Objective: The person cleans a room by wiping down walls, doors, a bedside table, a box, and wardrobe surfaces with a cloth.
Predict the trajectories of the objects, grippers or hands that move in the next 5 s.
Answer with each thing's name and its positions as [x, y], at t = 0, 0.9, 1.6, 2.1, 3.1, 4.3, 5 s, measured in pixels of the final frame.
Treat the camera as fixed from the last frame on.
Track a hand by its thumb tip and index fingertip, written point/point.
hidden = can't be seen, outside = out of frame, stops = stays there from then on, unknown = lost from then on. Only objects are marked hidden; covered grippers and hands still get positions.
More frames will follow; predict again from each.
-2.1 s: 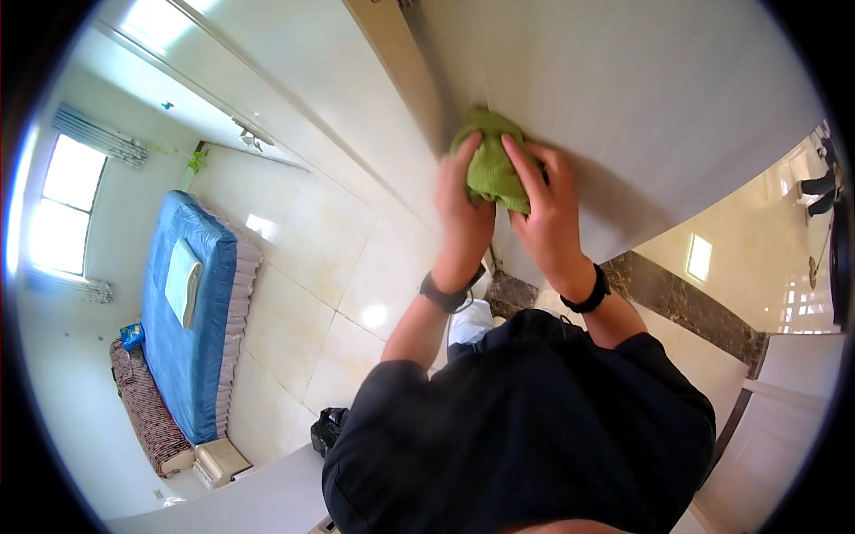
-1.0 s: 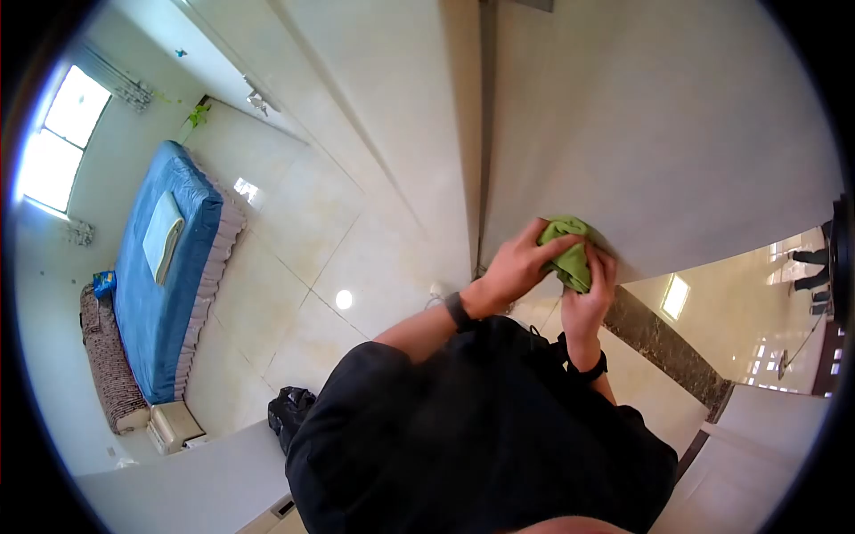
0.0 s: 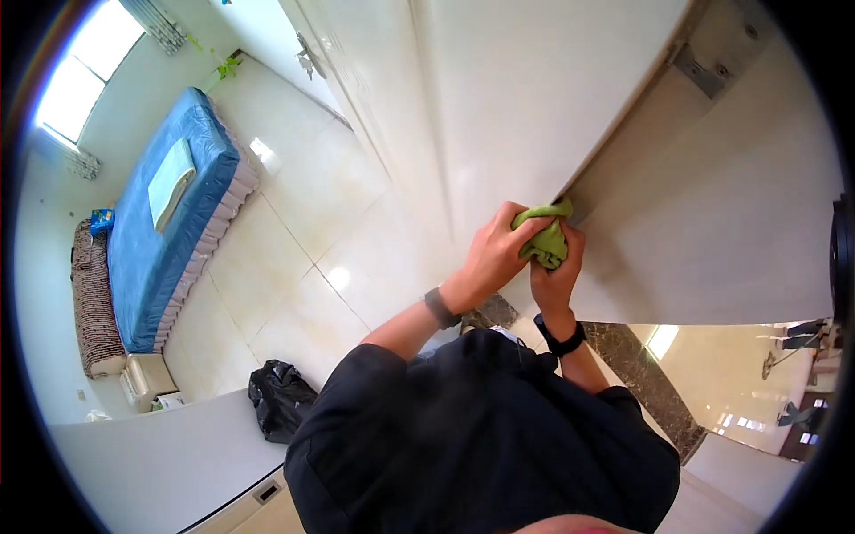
green cleaning cloth: [544, 234] [424, 111] [479, 166] [511, 156] [494, 155] [477, 163] [409, 108]
left hand: [531, 244]/[548, 217] [416, 120]/[408, 86] [455, 161]/[475, 143] [480, 145]/[507, 139] [468, 147]/[484, 127] [455, 156]/[469, 134] [396, 107]/[398, 86]
right hand: [541, 251]/[557, 222] [409, 137]/[423, 94] [470, 179]/[494, 170] [484, 156]/[529, 170] [476, 161]/[506, 163] [471, 174]/[494, 169] [402, 119]/[412, 98]

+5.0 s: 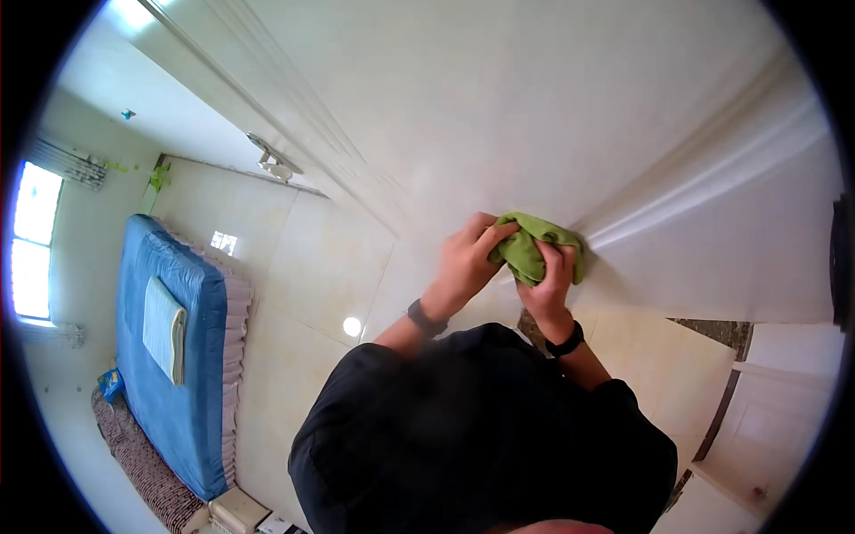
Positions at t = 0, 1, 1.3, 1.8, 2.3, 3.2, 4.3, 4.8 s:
green cleaning cloth: [534, 247] [365, 184] [331, 148] [427, 214] [322, 145] [505, 228] [285, 156] [225, 116]
left hand: [507, 243]/[514, 223] [342, 188]/[340, 168] [321, 149]/[306, 128] [405, 212]/[415, 194] [310, 145]/[297, 125] [477, 229]/[482, 201] [275, 170]/[268, 148] [225, 124]/[213, 106]
right hand: [518, 254]/[537, 234] [358, 200]/[353, 173] [326, 169]/[315, 133] [425, 223]/[436, 208] [318, 159]/[305, 134] [490, 231]/[514, 217] [285, 172]/[279, 148] [234, 127]/[223, 107]

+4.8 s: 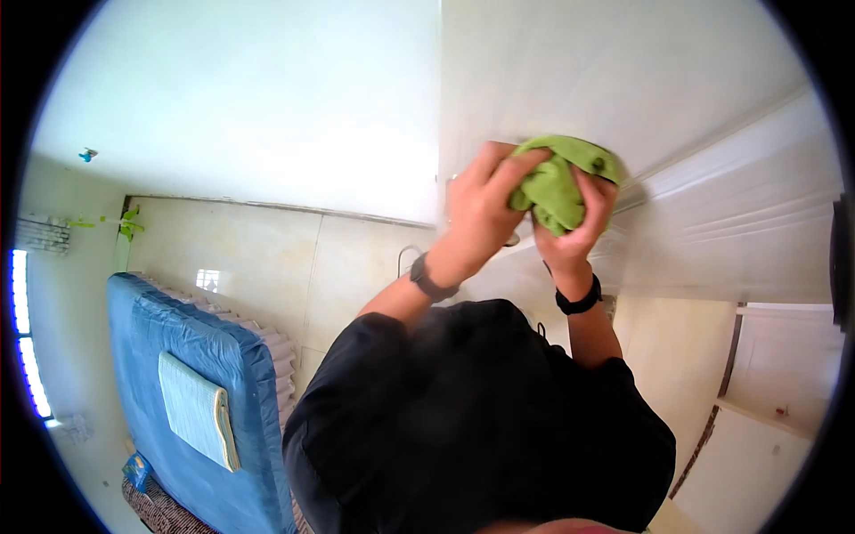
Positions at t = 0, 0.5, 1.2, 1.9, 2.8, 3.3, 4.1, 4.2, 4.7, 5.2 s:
green cleaning cloth: [561, 179] [478, 222] [484, 228] [506, 250] [476, 531] outside outside outside outside outside
left hand: [527, 184]/[543, 154] [460, 235]/[460, 209] [471, 247]/[465, 222] [502, 268]/[492, 250] [484, 528]/[475, 533] outside outside outside outside outside
right hand: [537, 191]/[574, 164] [474, 244]/[481, 209] [480, 246]/[484, 218] [506, 267]/[505, 244] [484, 527]/outside outside outside outside outside outside

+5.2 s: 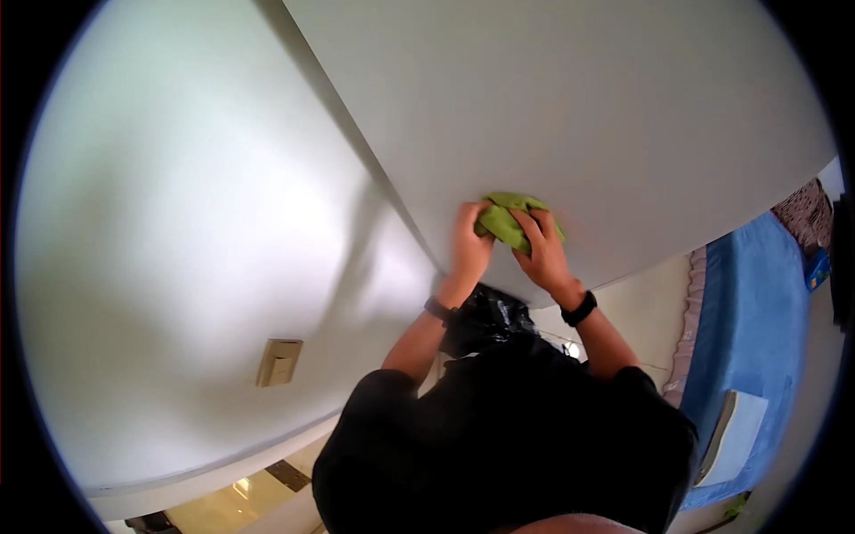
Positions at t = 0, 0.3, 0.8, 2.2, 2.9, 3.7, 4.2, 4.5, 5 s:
green cleaning cloth: [514, 220] [510, 170] [598, 255] [486, 237] [672, 267] [648, 261] [642, 183] [636, 155] [640, 77]
left hand: [493, 226]/[489, 204] [486, 180]/[483, 147] [582, 259]/[590, 240] [464, 239]/[460, 226] [656, 261]/[660, 249] [657, 289]/[646, 265] [650, 207]/[636, 185] [647, 169]/[629, 158] [646, 88]/[637, 70]
right hand: [517, 246]/[514, 210] [519, 210]/[520, 159] [587, 274]/[607, 253] [491, 259]/[480, 230] [665, 279]/[684, 260] [649, 273]/[651, 249] [644, 185]/[642, 172] [636, 156]/[631, 143] [638, 80]/[636, 65]

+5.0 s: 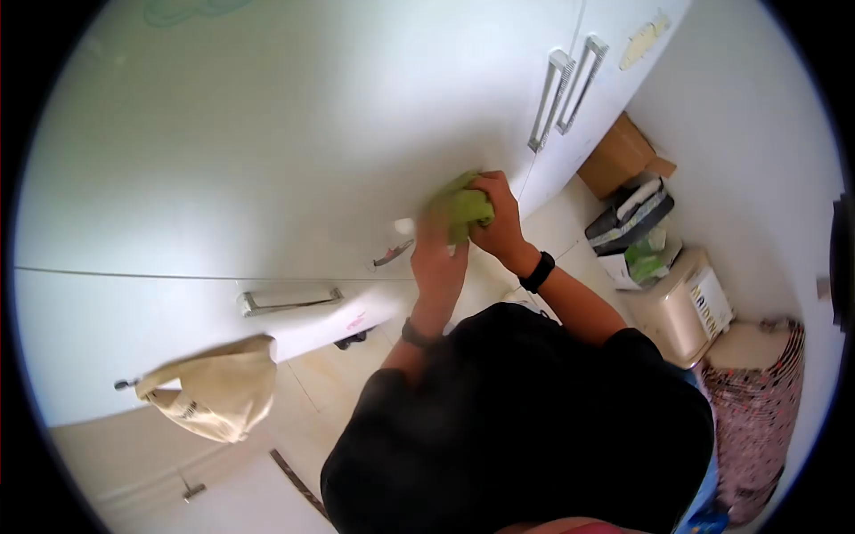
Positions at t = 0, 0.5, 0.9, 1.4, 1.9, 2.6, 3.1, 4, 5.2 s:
green cleaning cloth: [460, 208] [390, 255] [423, 219] [525, 162] [551, 151] [586, 127] [608, 132] [626, 100] [733, 245]
left hand: [460, 234]/[442, 197] [385, 274]/[363, 249] [419, 231]/[402, 212] [507, 186]/[507, 145] [532, 171]/[542, 136] [570, 135]/[589, 106] [598, 153]/[608, 113] [617, 117]/[622, 85] [724, 246]/[726, 238]
right hand: [469, 209]/[471, 182] [400, 261]/[386, 238] [431, 229]/[421, 200] [524, 180]/[537, 138] [547, 167]/[559, 135] [577, 133]/[586, 109] [598, 136]/[613, 107] [608, 98]/[622, 79] [733, 250]/[742, 240]

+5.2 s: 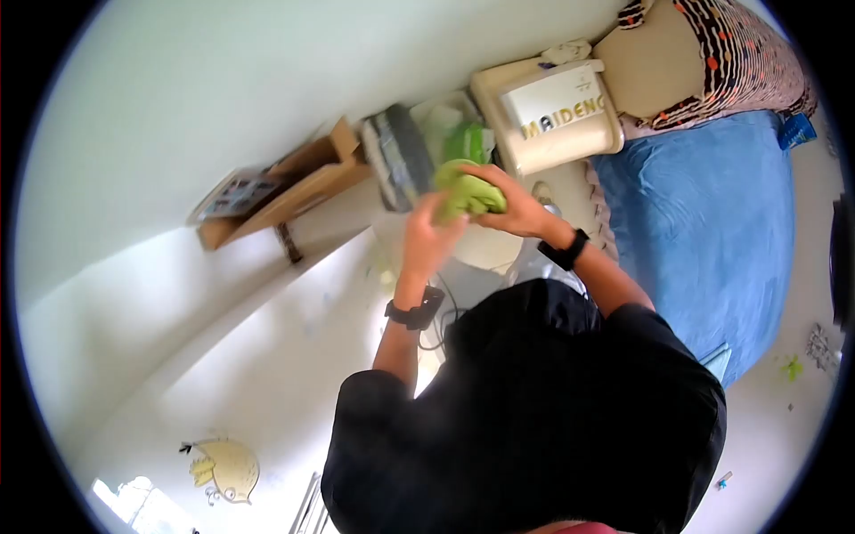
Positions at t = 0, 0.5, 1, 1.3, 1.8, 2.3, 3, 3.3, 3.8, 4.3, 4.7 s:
green cleaning cloth: [466, 191] [588, 79] [585, 111] [626, 157] [697, 217] [682, 205] [679, 196] [694, 209] [668, 173] [711, 206] [699, 193]
white MAIDENG box: [554, 101] [554, 101] [541, 130] [577, 192] [684, 228] [675, 225] [675, 214] [669, 207] [669, 205] [662, 228] [661, 240]
left hand: [460, 217]/[450, 190] [562, 117]/[564, 123] [565, 145]/[552, 144] [589, 193]/[581, 191] [686, 241]/[665, 244] [684, 234]/[662, 245] [681, 222]/[660, 236] [673, 221]/[653, 229] [674, 220]/[654, 220] [674, 244]/[662, 237] [683, 248]/[672, 243]
right hand: [472, 215]/[462, 170] [593, 89]/[591, 72] [592, 118]/[584, 104] [632, 162]/[623, 149] [699, 215]/[697, 217] [686, 203]/[682, 203] [684, 197]/[677, 192] [698, 208]/[691, 207] [670, 177]/[666, 166] [714, 210]/[708, 201] [702, 197]/[697, 188]

